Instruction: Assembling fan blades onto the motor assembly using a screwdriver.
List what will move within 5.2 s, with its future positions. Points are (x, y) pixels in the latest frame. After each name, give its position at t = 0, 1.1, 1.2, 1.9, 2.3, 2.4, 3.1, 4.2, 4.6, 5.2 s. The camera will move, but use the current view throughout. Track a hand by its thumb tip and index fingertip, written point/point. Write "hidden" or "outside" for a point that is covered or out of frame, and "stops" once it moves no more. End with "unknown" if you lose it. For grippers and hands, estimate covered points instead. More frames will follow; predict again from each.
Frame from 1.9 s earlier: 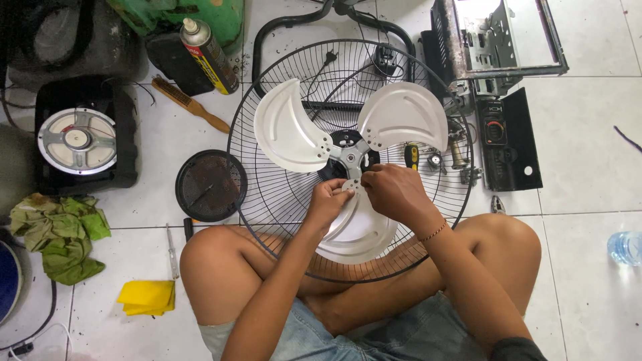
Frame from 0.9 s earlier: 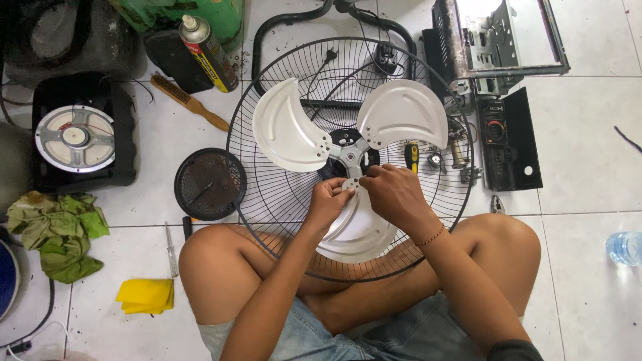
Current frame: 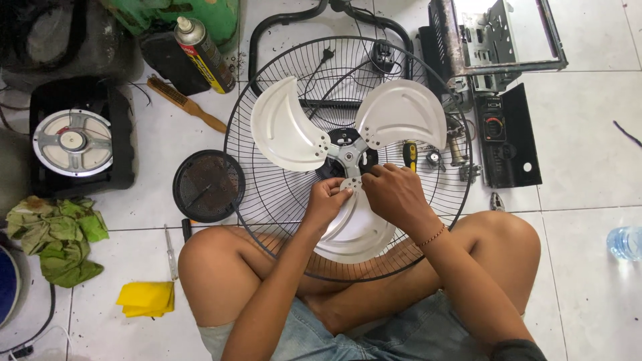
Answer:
yellow and black screwdriver: (409, 155) (409, 155) (409, 155) (407, 147) (372, 154) (368, 154) (347, 154) (362, 164) (356, 160) (362, 164)
right hand: (372, 186)/(367, 185) (364, 186)/(367, 182) (374, 165)/(384, 175) (405, 157)/(435, 107) (370, 161)/(392, 127) (367, 162)/(386, 127) (347, 165)/(328, 149) (348, 167)/(349, 146) (358, 164)/(341, 143) (352, 165)/(351, 147)

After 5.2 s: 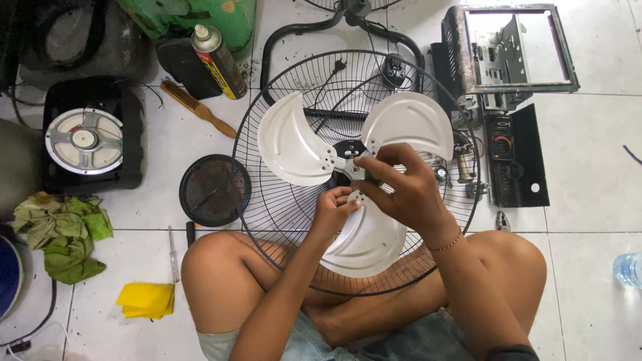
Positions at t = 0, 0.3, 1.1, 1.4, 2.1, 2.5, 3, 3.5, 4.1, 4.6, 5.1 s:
yellow and black screwdriver: (370, 178) (366, 183) (360, 179) (359, 184) (389, 170) (386, 171) (378, 173) (367, 186) (381, 188) stops
right hand: (359, 179)/(360, 161) (353, 190)/(352, 166) (354, 187)/(348, 170) (348, 190)/(339, 175) (378, 176)/(388, 142) (378, 177)/(381, 148) (372, 178)/(370, 155) (365, 198)/(354, 183) (365, 198)/(366, 180) (374, 193)/(368, 176) (364, 196)/(367, 180)

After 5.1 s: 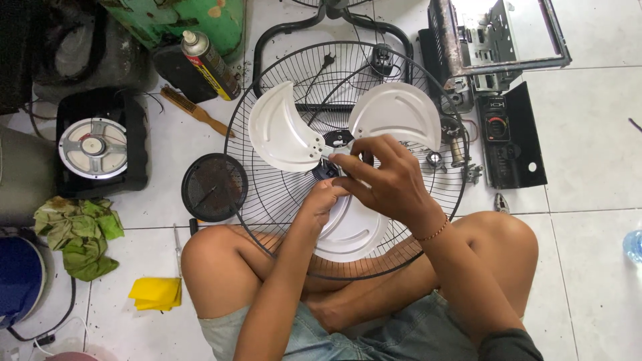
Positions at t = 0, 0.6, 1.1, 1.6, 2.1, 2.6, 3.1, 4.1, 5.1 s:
yellow and black screwdriver: (351, 164) (350, 172) (350, 170) (359, 166) (352, 179) (320, 208) (396, 197) (364, 222) (364, 222)
left hand: (358, 191)/(356, 184) (358, 187)/(354, 184) (358, 188)/(354, 184) (355, 189)/(351, 183) (359, 195)/(355, 185) (354, 191)/(350, 188) (178, 174)/(178, 174) (202, 182)/(201, 179) (321, 179)/(321, 176)
right hand: (334, 175)/(335, 159) (346, 172)/(327, 162) (347, 173)/(328, 158) (349, 176)/(339, 164) (347, 186)/(332, 180) (347, 179)/(341, 160) (413, 163)/(416, 152) (383, 174)/(385, 164) (350, 179)/(345, 174)

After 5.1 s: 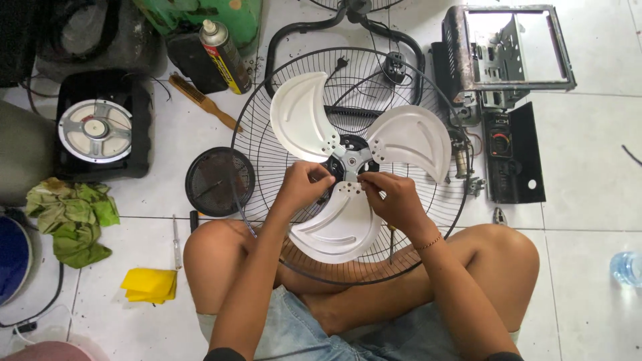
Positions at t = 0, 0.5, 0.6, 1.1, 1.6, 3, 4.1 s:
yellow and black screwdriver: (391, 231) (391, 231) (391, 231) (391, 231) (391, 231) (403, 161) (338, 176)
left hand: (332, 181)/(331, 178) (337, 190)/(339, 189) stops
right hand: (364, 184)/(359, 179) (343, 190)/(341, 186) (343, 190)/(340, 185) (344, 193)/(340, 189) (343, 191)/(340, 188) (407, 164)/(440, 122) (329, 180)/(327, 159)

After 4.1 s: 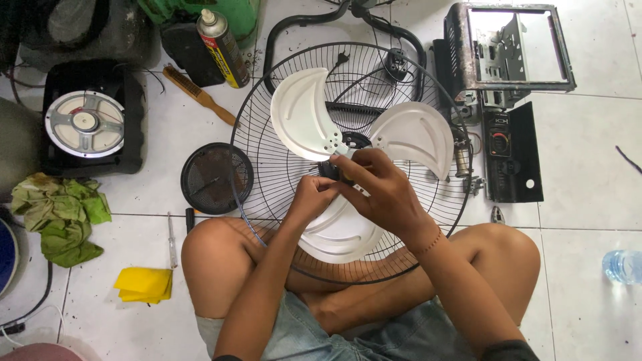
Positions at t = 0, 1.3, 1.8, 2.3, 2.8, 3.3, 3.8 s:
left hand: (341, 187)/(344, 187) (336, 195)/(343, 189) (337, 195)/(340, 193) (335, 198)/(339, 196) (340, 202)/(343, 196) (340, 201)/(343, 191) (348, 195)/(347, 193)
right hand: (337, 181)/(336, 160) (339, 180)/(337, 162) (339, 179)/(339, 166) (338, 180)/(337, 171) (339, 186)/(333, 168) (341, 183)/(325, 162) (355, 176)/(329, 158)

